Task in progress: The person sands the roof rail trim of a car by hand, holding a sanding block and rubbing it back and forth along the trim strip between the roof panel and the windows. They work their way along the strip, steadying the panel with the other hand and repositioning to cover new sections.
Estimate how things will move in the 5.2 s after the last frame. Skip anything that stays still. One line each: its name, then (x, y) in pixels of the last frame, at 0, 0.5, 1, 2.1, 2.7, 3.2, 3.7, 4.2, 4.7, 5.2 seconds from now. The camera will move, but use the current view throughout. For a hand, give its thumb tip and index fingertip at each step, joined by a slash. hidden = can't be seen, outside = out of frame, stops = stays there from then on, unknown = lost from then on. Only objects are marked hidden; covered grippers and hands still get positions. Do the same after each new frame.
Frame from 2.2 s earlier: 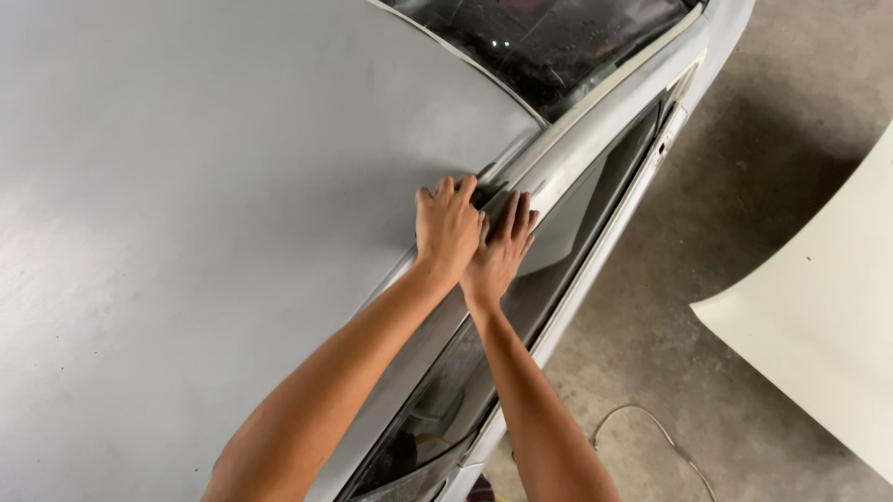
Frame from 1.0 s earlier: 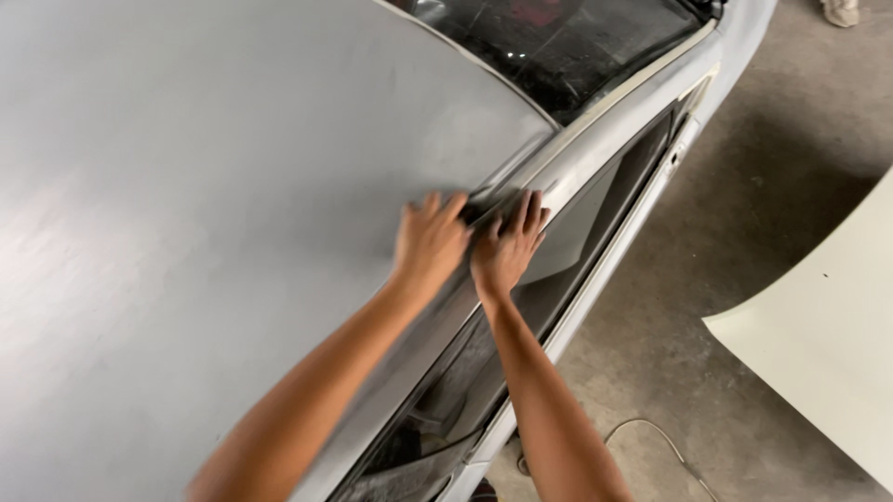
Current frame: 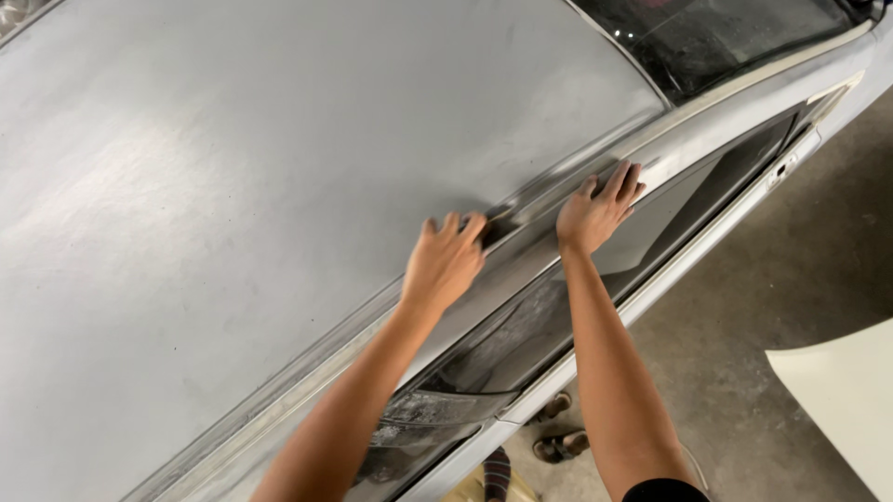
black sanding block: (487, 230) (491, 221) (376, 276) (309, 343) (253, 390) (236, 404) (224, 430) (241, 403) (273, 381) (250, 381)
left hand: (476, 261)/(447, 260) (483, 246)/(463, 242) (377, 305)/(368, 300) (314, 364)/(305, 365) (257, 411)/(254, 400) (251, 427)/(253, 395) (246, 434)/(247, 402) (259, 418)/(259, 387) (268, 412)/(268, 389) (283, 404)/(276, 374)
right hand: (593, 179)/(627, 164) (598, 165)/(635, 148) (490, 300)/(501, 267) outside (370, 354)/(350, 335) (333, 344)/(310, 324) (342, 344)/(317, 324) (350, 336)/(324, 319) (348, 336)/(319, 320) (278, 418)/(249, 385)

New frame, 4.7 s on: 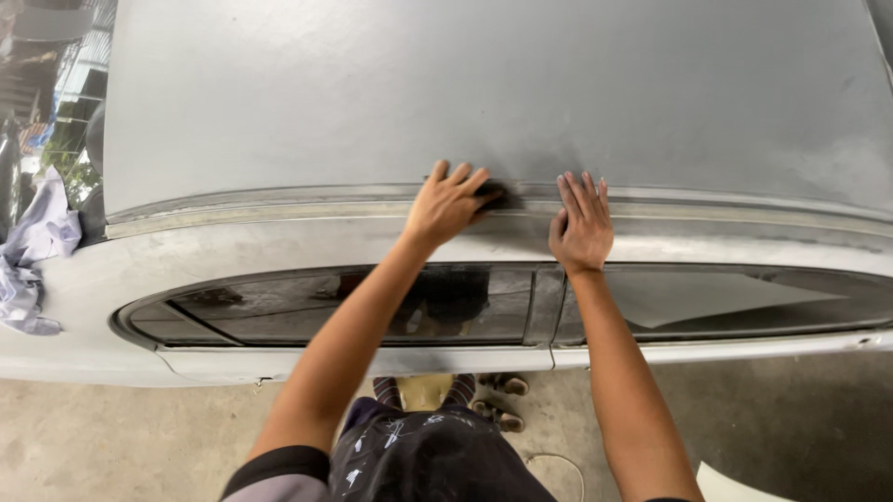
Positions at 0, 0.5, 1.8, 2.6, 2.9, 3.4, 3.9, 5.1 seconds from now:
black sanding block: (487, 194) (479, 180) (533, 184) (585, 194) (588, 199) (537, 192) (443, 190) (404, 200)
left hand: (467, 213)/(475, 197) (486, 216)/(499, 190) (405, 188)/(406, 166) (392, 192)/(394, 173) (389, 194)/(394, 176) (395, 188)/(397, 170) (268, 170)/(258, 144) (298, 192)/(290, 173)
right hand: (564, 205)/(558, 177) (491, 221)/(493, 181) (566, 202)/(532, 196) (587, 209)/(561, 200) (582, 208)/(560, 198) (534, 209)/(517, 193) (458, 206)/(438, 191) (405, 217)/(384, 199)

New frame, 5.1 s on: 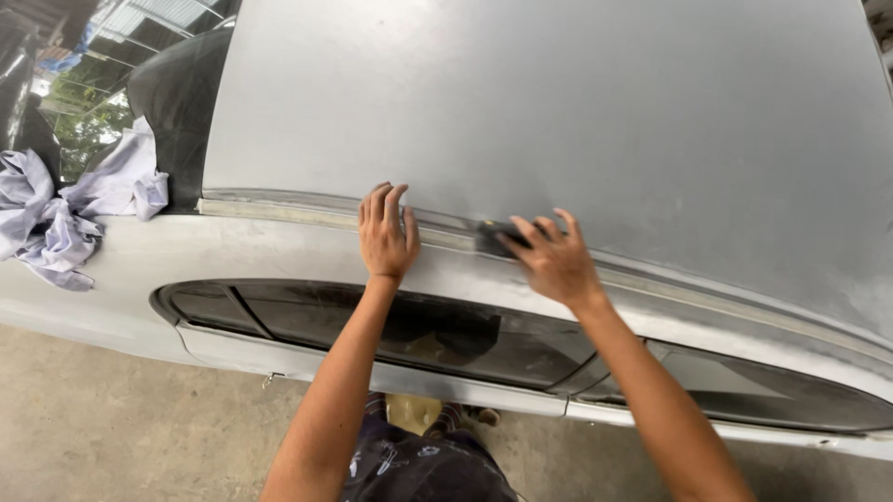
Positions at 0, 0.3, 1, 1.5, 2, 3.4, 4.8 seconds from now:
black sanding block: (505, 238) (488, 238) (417, 213) (420, 225) (458, 240) (426, 235) (374, 221)
left hand: (405, 205)/(402, 184) (407, 211)/(405, 190) (362, 200)/(354, 179) (337, 199)/(328, 184) (354, 216)/(347, 200) (356, 220)/(348, 203) (330, 217)/(321, 204)
right hand: (500, 254)/(486, 232) (483, 250)/(470, 232) (448, 226)/(435, 209) (453, 248)/(437, 225) (459, 254)/(441, 231) (437, 249)/(422, 229) (413, 236)/(395, 222)

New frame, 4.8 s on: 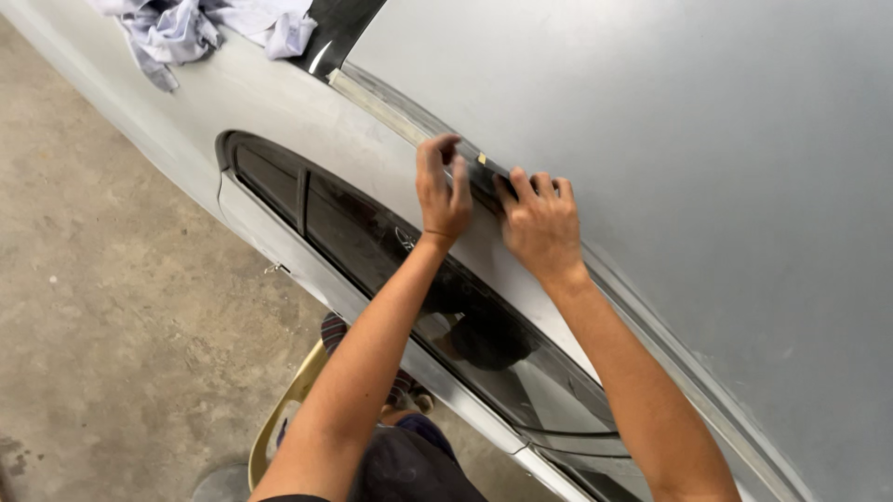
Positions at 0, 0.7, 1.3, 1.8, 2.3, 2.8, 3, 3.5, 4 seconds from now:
black sanding block: (493, 183) (512, 205) (475, 175) (544, 244) (539, 232) (518, 209) (451, 156) (441, 150) (440, 151)
left hand: (457, 154)/(456, 135) (401, 144)/(399, 129) (401, 148)/(399, 131) (405, 149)/(405, 132) (413, 149)/(410, 133) (421, 157)/(419, 143) (417, 155)/(413, 138) (386, 146)/(383, 133) (385, 143)/(384, 136)
right hand: (520, 219)/(512, 197) (502, 218)/(503, 191) (501, 211)/(498, 185) (552, 278)/(553, 250) (536, 248)/(534, 217) (515, 227)/(514, 194) (481, 190)/(474, 165) (455, 170)/(450, 145) (444, 155)/(443, 137)

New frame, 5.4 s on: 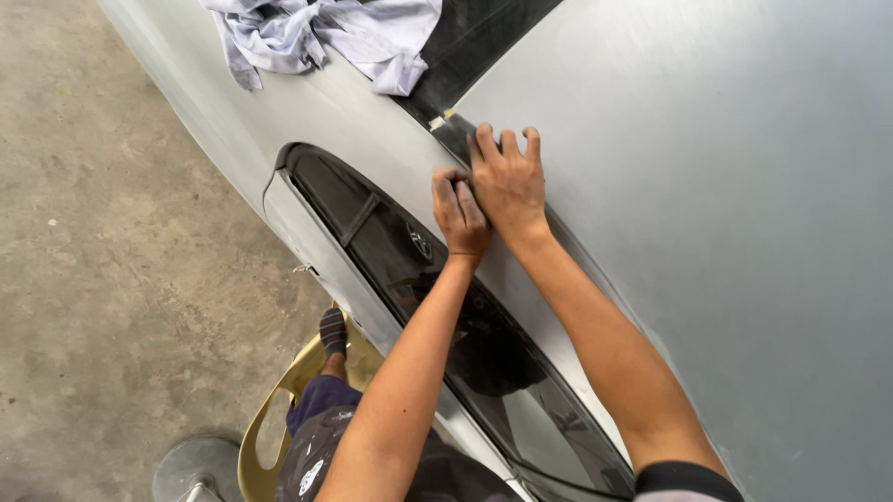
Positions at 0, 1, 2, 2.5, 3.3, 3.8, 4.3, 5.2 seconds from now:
black sanding block: (460, 138) (542, 221) (583, 270) (570, 267) (592, 300) (596, 315) (617, 353) (680, 450)
left hand: (459, 182)/(461, 175) (453, 174)/(458, 167) (455, 161)/(459, 157) (452, 160)/(456, 155) (512, 197)/(512, 187) (501, 189)/(504, 182) (489, 178)/(492, 172) (485, 159)/(487, 157)
right hand: (492, 174)/(489, 151) (546, 244)/(544, 213) (579, 290)/(583, 263) (584, 307)/(589, 290) (605, 334)/(609, 319) (612, 347)/(617, 337) (626, 386)/(627, 373) (669, 458)/(683, 454)

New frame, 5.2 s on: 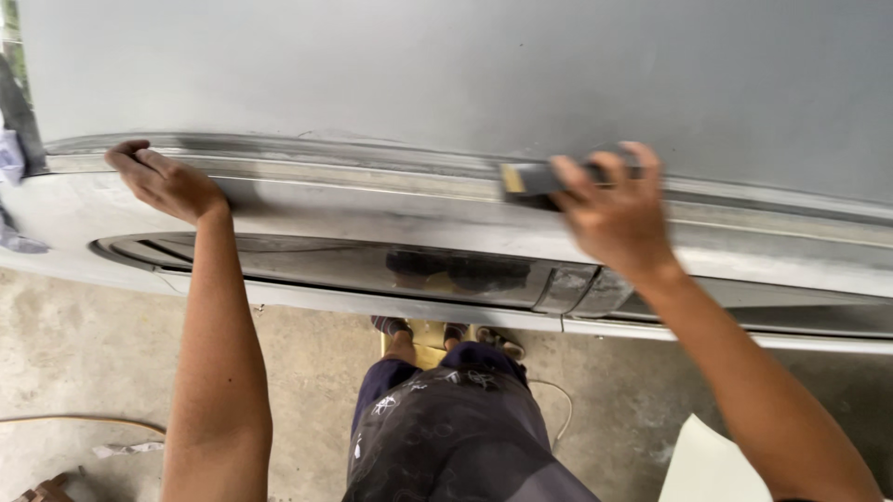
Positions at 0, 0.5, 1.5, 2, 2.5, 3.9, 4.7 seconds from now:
black sanding block: (540, 184) (606, 187) (497, 168) (441, 163) (426, 160) (524, 138) (518, 157)
left hand: (136, 151)/(143, 147) (128, 143)/(138, 138) (127, 142)/(133, 134) (145, 142)/(150, 135) (170, 138)/(174, 132) (475, 155)/(510, 135) (517, 176)/(555, 147)
right hand: (539, 200)/(544, 185) (605, 203)/(600, 193) (536, 175)/(523, 162) (472, 173)/(464, 161) (449, 167)/(439, 156) (642, 178)/(640, 157) (817, 222)/(846, 190)

